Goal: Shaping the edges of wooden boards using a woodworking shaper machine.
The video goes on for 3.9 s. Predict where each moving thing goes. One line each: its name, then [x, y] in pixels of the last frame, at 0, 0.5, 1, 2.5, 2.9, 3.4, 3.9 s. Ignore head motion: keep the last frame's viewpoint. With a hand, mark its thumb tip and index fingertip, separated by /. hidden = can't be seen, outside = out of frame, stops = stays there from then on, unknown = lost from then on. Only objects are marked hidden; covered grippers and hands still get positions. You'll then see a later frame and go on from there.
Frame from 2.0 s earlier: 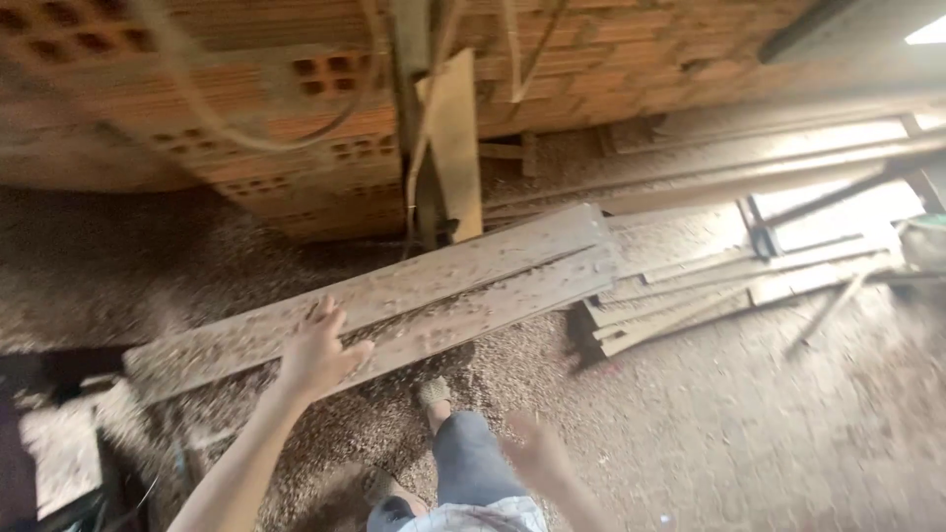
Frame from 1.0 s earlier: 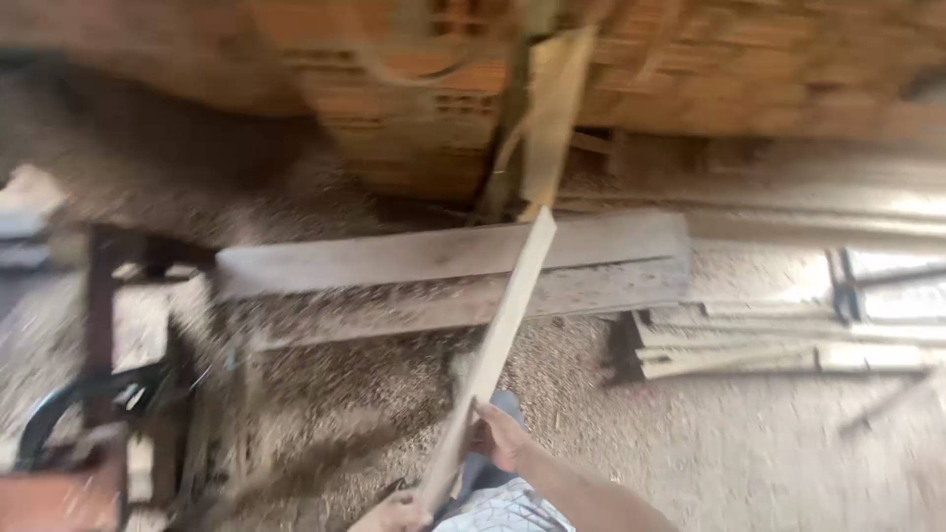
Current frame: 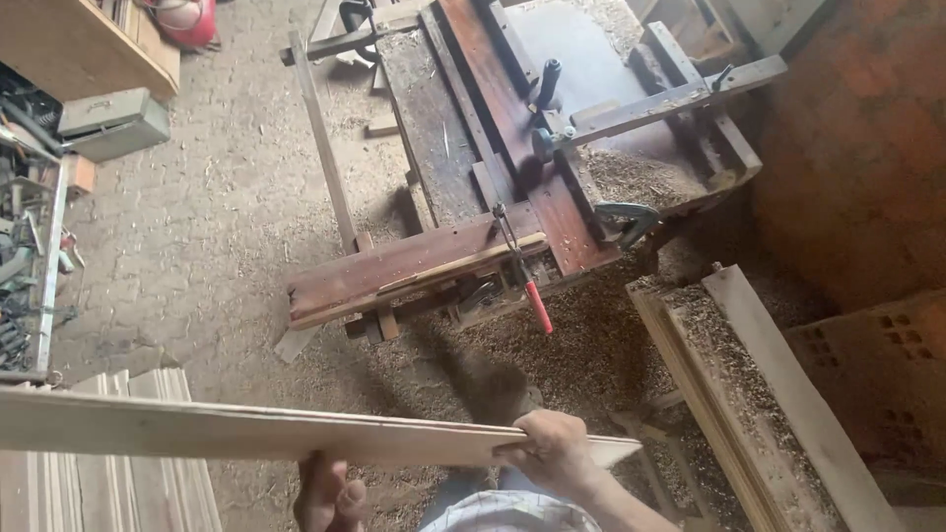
long pale wooden board: [296, 434] [480, 369] [367, 303] [394, 245] [383, 251] [388, 248] [383, 244]
left hand: [348, 488]/[338, 422] [444, 403]/[422, 403] [350, 325]/[353, 363] [483, 268]/[474, 239] stops
right hand: [499, 439]/[510, 428] [490, 355]/[523, 344] [539, 290]/[547, 277] [522, 204]/[522, 193] [533, 290]/[545, 262] [529, 305]/[538, 291] [535, 265]/[544, 266]

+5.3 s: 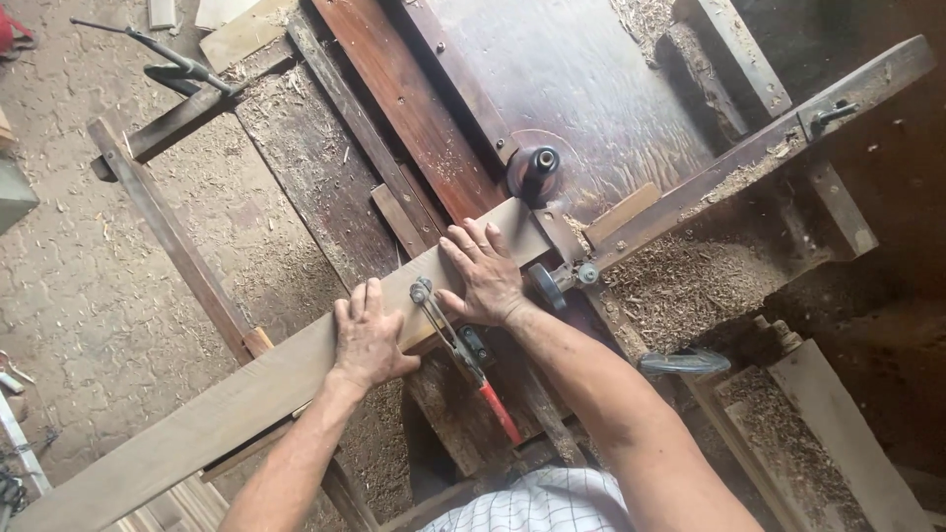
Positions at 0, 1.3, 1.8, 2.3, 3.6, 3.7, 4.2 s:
long pale wooden board: [281, 377] [286, 341] [297, 315] [289, 312] [212, 290] [206, 283] [191, 259]
reddish wooden sliding carriage: [333, 387] [320, 358] [319, 342] [311, 341] [253, 304] [240, 300] [238, 280]
toggle clamp with red handle: [470, 359] [449, 333] [443, 325] [437, 317] [409, 269] [395, 254] [375, 223]
left hand: [415, 363]/[390, 333] [402, 340]/[379, 311] [395, 330]/[380, 293] [388, 323]/[372, 289] [360, 271]/[336, 241] [350, 261]/[329, 230] [341, 243]/[328, 168]
right hand: [439, 294]/[446, 237] [427, 269]/[434, 216] [422, 261]/[426, 208] [415, 255]/[418, 201] [374, 213]/[378, 170] [376, 214]/[385, 193] [392, 273]/[395, 276]

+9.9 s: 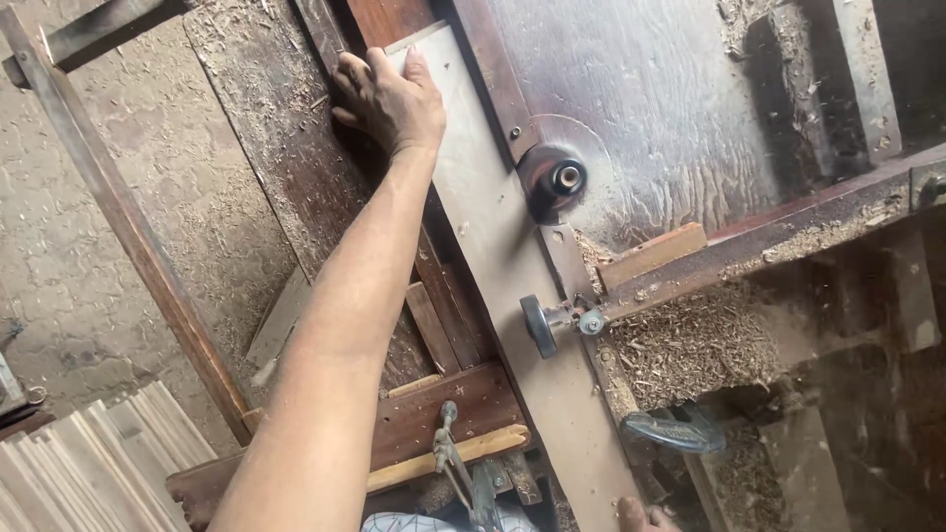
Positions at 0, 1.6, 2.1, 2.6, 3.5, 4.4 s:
long pale wooden board: [525, 296] [518, 292] [511, 279] [487, 207] [466, 189] [447, 153]
left hand: [411, 50]/[385, 57] [475, 192]/[431, 201] [451, 126]/[409, 139] [417, 48]/[385, 71] [426, 89]/[376, 96] [467, 198]/[431, 202]

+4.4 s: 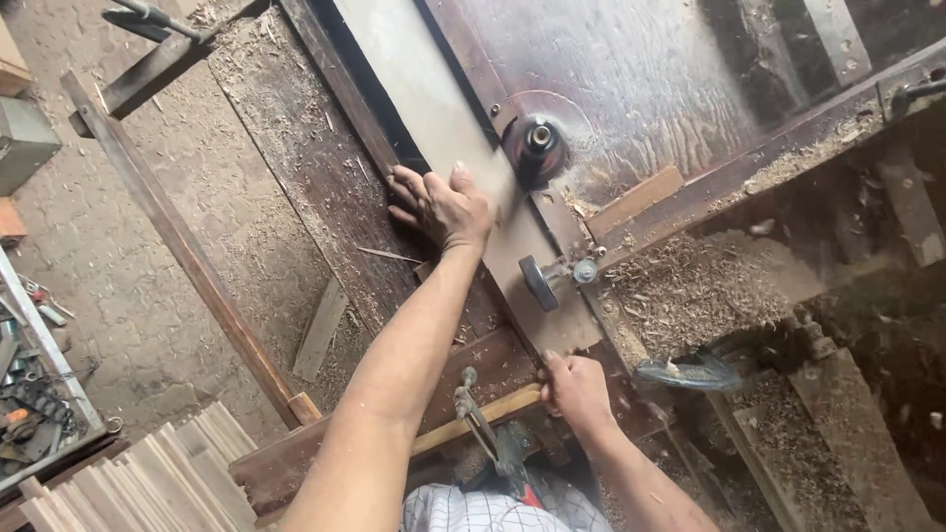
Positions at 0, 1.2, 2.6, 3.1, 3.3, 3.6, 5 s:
long pale wooden board: [436, 126] [408, 57] [373, 14] outside outside outside hidden
long pale wooden board: [866, 448] [866, 448] [866, 448] [528, 169] [360, 31] [534, 148] outside
left hand: [459, 164]/[430, 176] [473, 187]/[450, 204] [428, 96]/[408, 118] outside/[346, 16] [425, 84]/[403, 86] [382, 24]/[368, 14] [840, 436]/[879, 416]
right hand: [548, 355]/[542, 381] [487, 287]/[487, 287] [604, 414]/[619, 400] unknown

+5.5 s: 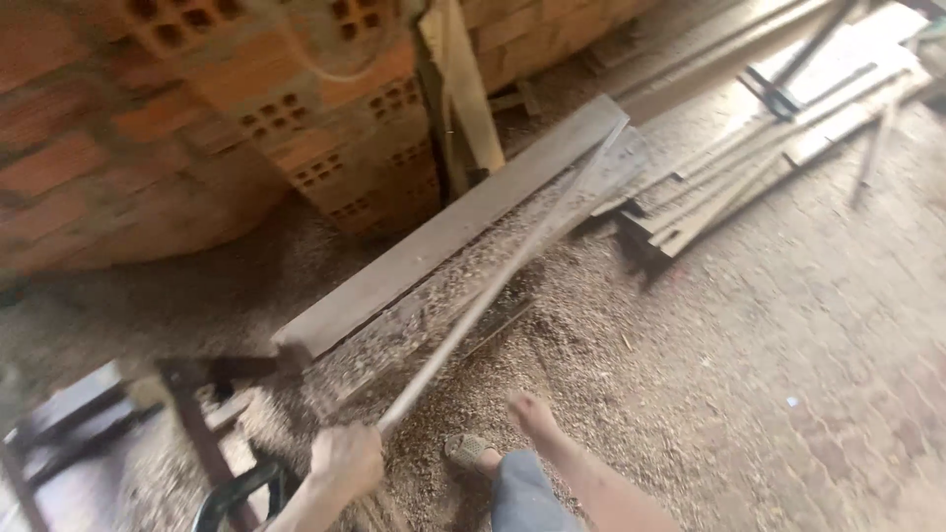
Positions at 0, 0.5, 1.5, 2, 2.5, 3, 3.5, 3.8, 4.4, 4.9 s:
right hand: [515, 392]/[511, 397] [442, 378]/[430, 389] outside outside outside outside outside outside outside outside

